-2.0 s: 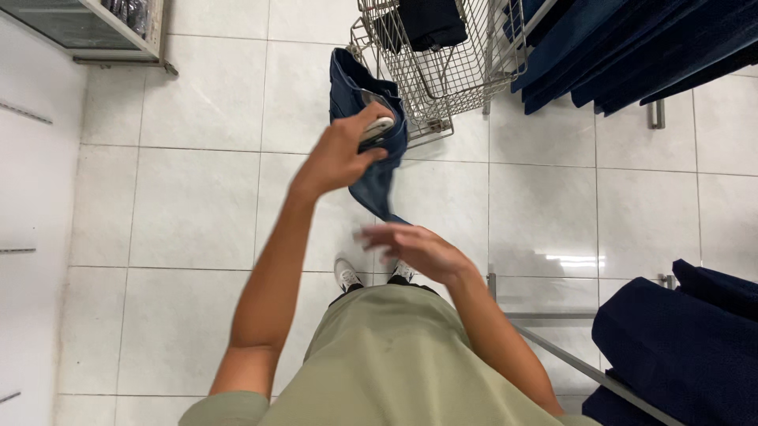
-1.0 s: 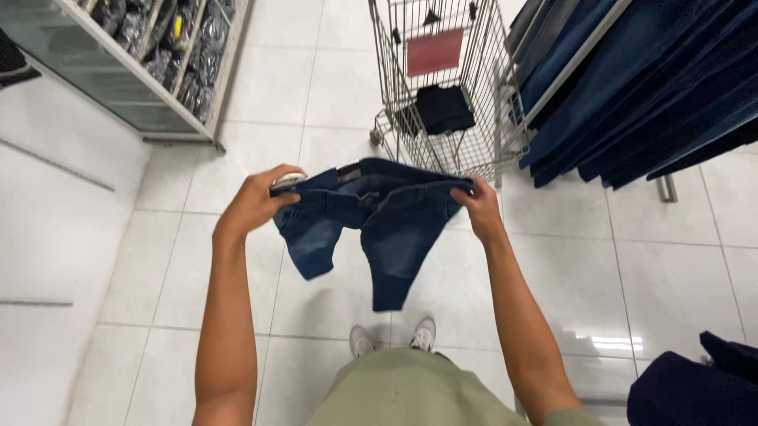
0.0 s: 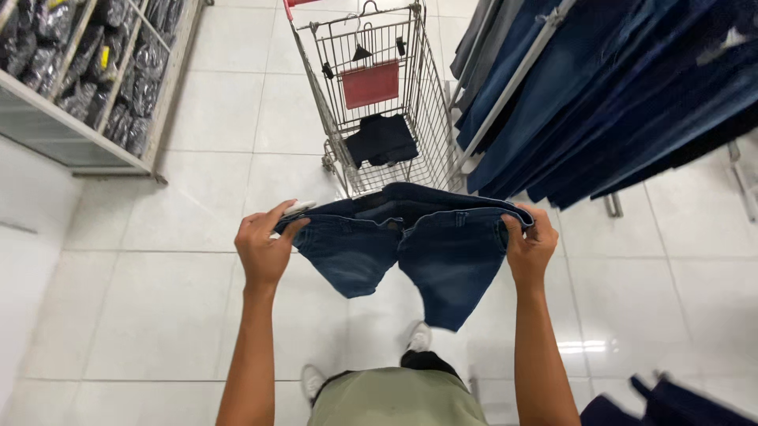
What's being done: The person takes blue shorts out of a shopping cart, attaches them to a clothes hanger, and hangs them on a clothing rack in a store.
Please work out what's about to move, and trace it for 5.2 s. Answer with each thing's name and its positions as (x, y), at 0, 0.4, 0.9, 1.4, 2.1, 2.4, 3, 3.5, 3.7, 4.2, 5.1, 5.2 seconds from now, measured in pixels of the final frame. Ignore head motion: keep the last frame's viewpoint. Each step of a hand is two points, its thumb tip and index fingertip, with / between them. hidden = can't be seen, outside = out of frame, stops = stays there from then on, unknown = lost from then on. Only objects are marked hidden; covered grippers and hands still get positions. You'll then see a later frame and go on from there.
blue denim jeans: (400, 246) (425, 168) (399, 136) (397, 153) (405, 175) stops
metal hanger with black clips: (361, 53) (361, 53) (361, 53) (361, 53) (361, 53) (361, 53) (359, 64) (368, 53) (386, 65) (394, 117) (378, 115) (379, 115)
left hand: (309, 222)/(293, 204) (344, 143)/(323, 132) (338, 97)/(324, 89) (341, 113)/(336, 97) (371, 135)/(370, 131) (363, 115)/(360, 110) (338, 74)/(330, 64) (331, 63)/(320, 59) (343, 75)/(338, 77) (354, 127)/(355, 131) (371, 193)/(369, 188) (372, 195)/(371, 197)
right hand: (507, 213)/(515, 209) (511, 104)/(517, 106) (445, 70)/(457, 69) (424, 90)/(431, 78) (424, 108)/(424, 98) (411, 80)/(413, 75) (362, 62)/(361, 58) (370, 50)/(367, 46) (390, 58)/(387, 57) (397, 111)/(397, 112) (368, 111)/(367, 113) (369, 113)/(370, 112)

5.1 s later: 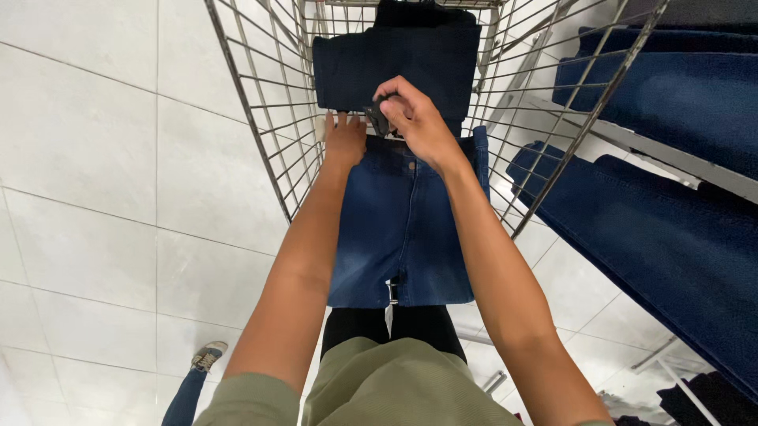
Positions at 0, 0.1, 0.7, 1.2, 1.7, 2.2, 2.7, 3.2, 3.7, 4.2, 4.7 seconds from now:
blue denim jeans: (403, 222) (403, 222) (394, 228) (394, 249) (393, 254) (393, 256) (390, 256) (392, 258) (404, 241) (399, 220) (399, 221)
metal hanger with black clips: (400, 123) (403, 122) (412, 161) (514, 270) (485, 227) (470, 225) (443, 235) (447, 233) (472, 206) (474, 177) (464, 192)
left hand: (361, 142)/(362, 125) (362, 141)/(362, 136) (378, 154)/(372, 150) (364, 198)/(354, 192) (354, 217)/(361, 188) (351, 213)/(355, 196) (353, 207)/(352, 192) (354, 211)/(354, 191) (373, 208)/(382, 154) (390, 169)/(380, 155) (417, 178)/(392, 165)
right hand: (380, 103)/(376, 103) (380, 108)/(385, 109) (357, 141)/(353, 104) (366, 225)/(366, 188) (378, 199)/(376, 172) (368, 199)/(373, 179) (363, 207)/(362, 182) (368, 208)/(365, 181) (459, 222)/(462, 216) (462, 140)/(477, 128) (449, 145)/(459, 129)

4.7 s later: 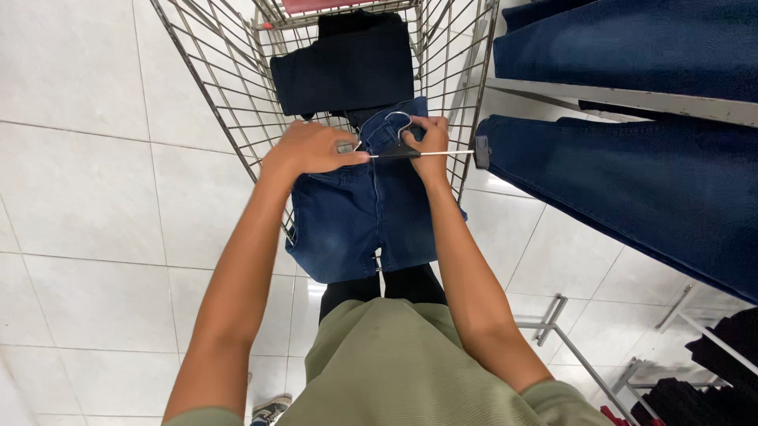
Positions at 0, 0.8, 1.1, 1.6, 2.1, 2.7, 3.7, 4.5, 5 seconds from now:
blue denim jeans: (372, 204) (388, 200) (395, 199) (402, 202) (411, 198) (414, 204) (415, 205) stops
metal hanger with black clips: (400, 151) (363, 120) (385, 105) (398, 111) (415, 112) (413, 115) (412, 114) (407, 118) (412, 124)
left hand: (369, 154)/(351, 152) (385, 117)/(352, 81) (412, 108)/(405, 99) (420, 126)/(408, 124) (462, 67)/(439, 64) (490, 62)/(467, 88) (506, 74)/(468, 94) (492, 69)/(465, 99) (470, 92)/(474, 102)
right hand: (404, 132)/(410, 117) (462, 148)/(487, 132) (489, 151)/(479, 122) (474, 121)/(481, 103) (481, 121)/(490, 101) (485, 136)/(489, 129) (483, 136)/(486, 134) (488, 132)/(491, 131) (482, 125)/(490, 123)

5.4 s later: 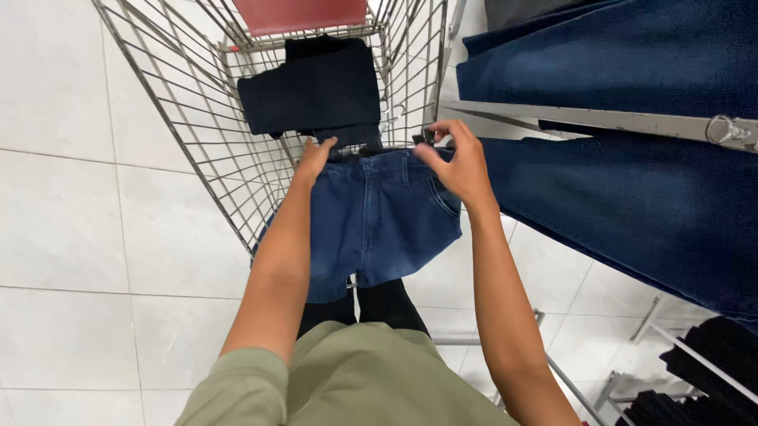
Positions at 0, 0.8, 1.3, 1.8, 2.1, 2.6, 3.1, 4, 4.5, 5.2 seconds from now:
blue denim jeans: (367, 219) (372, 246) (382, 295) (391, 376) (385, 405) (382, 415) outside outside outside outside
metal hanger with black clips: (370, 147) (384, 190) (440, 274) (463, 404) outside outside outside outside outside outside
left hand: (338, 135)/(309, 140) (294, 176)/(295, 166) (318, 243)/(320, 228) (360, 394)/(360, 370) outside outside/(337, 414) outside outside outside outside
right hand: (418, 148)/(430, 130) (470, 215)/(485, 186) (524, 282)/(551, 259) (512, 370)/(507, 357) (449, 398)/(445, 386) (437, 416)/(451, 414) outside outside outside outside

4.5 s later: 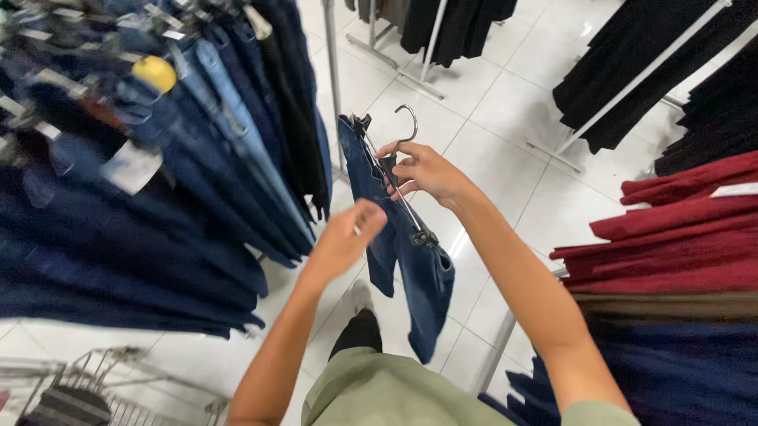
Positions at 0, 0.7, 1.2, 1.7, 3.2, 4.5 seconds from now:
blue denim jeans: (403, 243) (399, 100) (381, 83) (383, 90) (329, 63) (290, 53)
metal hanger with black clips: (391, 172) (403, 46) (374, 25) outside outside outside
left hand: (383, 215)/(384, 213) (412, 107)/(401, 97) (403, 76)/(384, 72) (405, 31)/(388, 31) (349, 2)/(328, 2) outside
right hand: (395, 170)/(380, 154) (400, 50)/(393, 36) (372, 23)/(365, 21) (376, 12)/outside outside outside

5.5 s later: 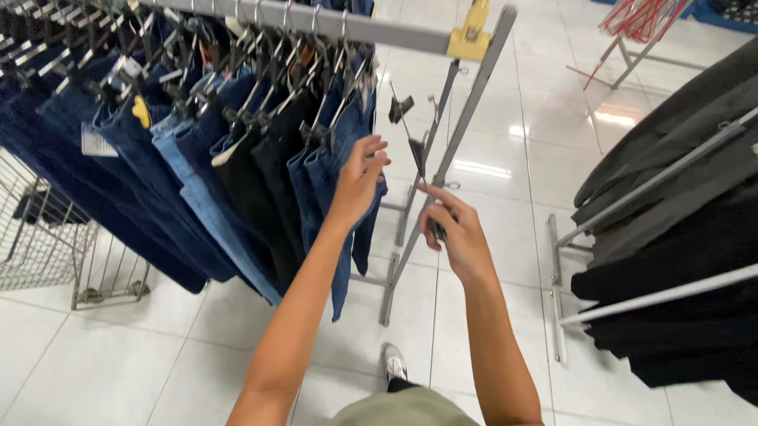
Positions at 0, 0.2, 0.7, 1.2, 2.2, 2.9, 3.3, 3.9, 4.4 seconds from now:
metal hanger with black clips: (418, 154) (383, 231) (271, 322) (133, 302) outside outside outside (14, 128) (17, 129)
left hand: (383, 158)/(380, 138) (339, 197)/(339, 178) (214, 317)/(223, 305) (64, 330)/(78, 325) outside outside outside outside (17, 190)/(21, 191)
right hand: (430, 207)/(419, 186) (414, 283)/(395, 263) (318, 320)/(299, 326) (188, 268)/(183, 271) outside outside (5, 131)/(4, 130) (23, 123)/(26, 125) (31, 156)/(31, 147)

